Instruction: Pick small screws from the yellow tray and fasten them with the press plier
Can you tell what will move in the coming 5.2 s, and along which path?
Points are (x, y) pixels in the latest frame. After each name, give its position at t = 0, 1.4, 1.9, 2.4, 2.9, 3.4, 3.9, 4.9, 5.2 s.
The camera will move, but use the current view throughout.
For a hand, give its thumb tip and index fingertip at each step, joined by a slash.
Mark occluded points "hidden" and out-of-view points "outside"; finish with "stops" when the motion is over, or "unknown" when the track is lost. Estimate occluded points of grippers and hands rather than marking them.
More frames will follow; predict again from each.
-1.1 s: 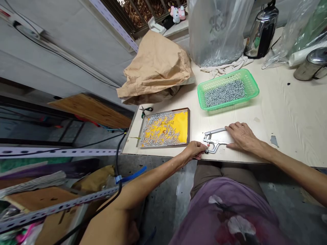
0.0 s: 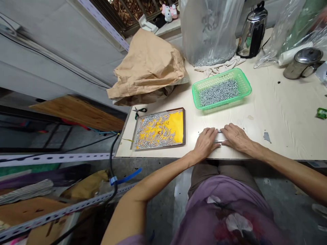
silver press plier: (219, 137) (210, 134) (208, 137) (207, 132) (209, 134) (212, 136) (212, 136) (213, 136) (220, 137)
left hand: (219, 144)/(218, 133) (225, 146)/(227, 137) (230, 153)/(232, 142) (204, 138)/(208, 132) (168, 128)/(170, 131) (205, 140)/(202, 143) (205, 144)/(202, 146) (210, 143)/(209, 139) (220, 143)/(223, 130)
right hand: (221, 141)/(221, 134) (224, 134)/(222, 124) (209, 132)/(209, 134) (190, 116)/(187, 117) (214, 131)/(212, 129) (225, 140)/(221, 145) (224, 142)/(220, 143) (222, 139)/(216, 127) (224, 144)/(219, 126)

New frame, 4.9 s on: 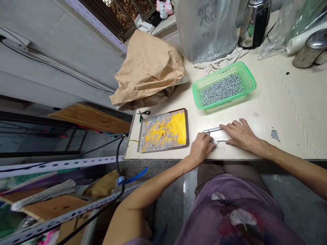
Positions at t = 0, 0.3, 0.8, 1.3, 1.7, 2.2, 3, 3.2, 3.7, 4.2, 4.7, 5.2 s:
silver press plier: (217, 136) (224, 137) (227, 136) (214, 138) (213, 140) (216, 135) (219, 138) (219, 138) (222, 138) (219, 138) stops
small silver screw: hidden hidden hidden hidden hidden hidden hidden (182, 127) (214, 144) stops
left hand: (214, 143)/(213, 139) (224, 143)/(227, 129) (226, 139)/(223, 136) (232, 147)/(233, 137) (239, 155)/(238, 144) (245, 155)/(246, 147) (171, 127)/(172, 130) (183, 129)/(184, 131) (216, 143)/(212, 147) (215, 146)/(210, 150) (214, 147)/(209, 151) (212, 142)/(211, 143)
right hand: (226, 139)/(220, 127) (229, 143)/(223, 126) (229, 136)/(231, 137) (230, 136)/(228, 125) (219, 128)/(217, 127) (200, 140)/(202, 142) (227, 137)/(225, 138) (229, 142)/(230, 144) (231, 142)/(230, 144) (227, 141)/(226, 138) (227, 141)/(223, 121) (229, 139)/(229, 130)

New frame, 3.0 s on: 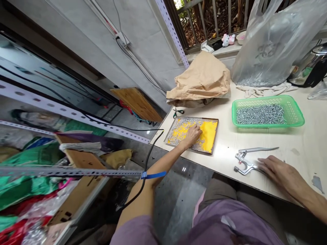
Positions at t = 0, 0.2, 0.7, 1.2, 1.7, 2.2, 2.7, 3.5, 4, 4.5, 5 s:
silver press plier: (249, 161) (248, 160) (249, 161) (245, 160) (244, 159) (245, 160) (256, 162) (244, 155) (238, 158) (240, 153) (241, 155)
small silver screw: hidden (211, 136) (238, 164) (237, 165) (236, 166) (236, 165) hidden hidden hidden hidden hidden
left hand: (199, 132)/(199, 135) (211, 138)/(211, 140) (241, 164)/(236, 167) (238, 167)/(233, 168) (237, 167)/(233, 169) (237, 162)/(236, 162) (252, 167)/(258, 153) (259, 170)/(263, 161) (269, 187)/(269, 173) (255, 178)/(254, 162) (202, 134)/(195, 126)
right hand: (260, 163)/(254, 163) (259, 168)/(257, 171) (258, 169)/(256, 172) (254, 167)/(253, 164) (253, 167)/(254, 145) (256, 166)/(258, 157) (261, 170)/(258, 154) (264, 157)/(262, 147) (239, 155)/(238, 156) (235, 135)/(233, 136) (254, 126)/(254, 118)

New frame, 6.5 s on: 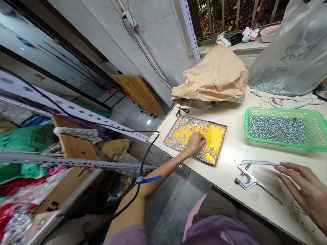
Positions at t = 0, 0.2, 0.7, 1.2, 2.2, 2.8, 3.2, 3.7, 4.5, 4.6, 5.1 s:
left hand: (205, 140)/(204, 141) (206, 135)/(205, 137) (206, 137)/(203, 138) (193, 138)/(196, 136) (198, 135)/(200, 140) (195, 139)/(197, 135) (202, 138)/(203, 137) (202, 136)/(202, 138) (204, 142)/(204, 145) (204, 142)/(204, 144) (203, 139)/(205, 141)
right hand: (280, 177)/(271, 167) (235, 151)/(230, 150) (202, 133)/(203, 134) (204, 140)/(203, 143) (200, 134)/(199, 135) (201, 141)/(201, 144) (202, 137)/(202, 140) (206, 134)/(206, 136) (235, 159)/(229, 154) (248, 169)/(241, 163) (281, 200)/(272, 189)

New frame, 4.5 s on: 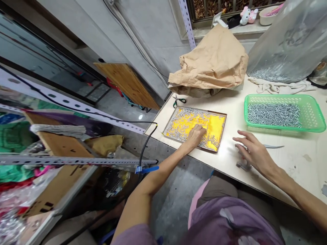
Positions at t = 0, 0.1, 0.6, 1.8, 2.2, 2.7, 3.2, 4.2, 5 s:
silver press plier: (249, 158) (249, 158) (249, 158) (249, 158) (249, 160) (247, 158) (246, 158) (258, 161) (243, 151)
left hand: (204, 132)/(204, 134) (204, 131)/(204, 133) (203, 128)/(205, 130) (245, 163)/(238, 164) (243, 167)/(237, 167) (242, 167)/(237, 168) (242, 165)/(234, 169) (258, 166)/(261, 159) (263, 174)/(270, 169)
right hand: (238, 143)/(231, 139) (250, 151)/(242, 147) (280, 175)/(272, 167) (278, 179)/(268, 176) (266, 178)/(267, 163) (260, 170)/(259, 147) (262, 170)/(261, 155) (267, 167)/(266, 163) (270, 147)/(268, 146)

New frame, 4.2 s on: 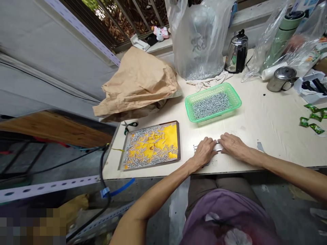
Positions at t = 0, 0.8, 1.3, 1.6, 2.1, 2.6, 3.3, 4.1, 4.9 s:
silver press plier: (217, 146) (203, 145) (203, 145) (205, 146) (207, 145) (206, 146) (207, 145) (210, 147) (210, 147)
small silver screw: hidden hidden hidden hidden hidden hidden (191, 151) (204, 156) (204, 157)
left hand: (216, 151)/(217, 144) (222, 155)/(225, 148) (198, 151)/(195, 152) (197, 155)/(196, 157) (176, 116)/(179, 110) (171, 144)/(172, 145) (192, 152)/(189, 153) (205, 157)/(202, 160) (207, 158)/(202, 161)
right hand: (222, 148)/(220, 145) (217, 131)/(218, 130) (211, 148)/(210, 147) (215, 149)/(212, 151) (217, 149)/(214, 150) (215, 148)/(213, 149) (219, 149)/(215, 150) (221, 150)/(217, 151) (219, 152)/(213, 131)

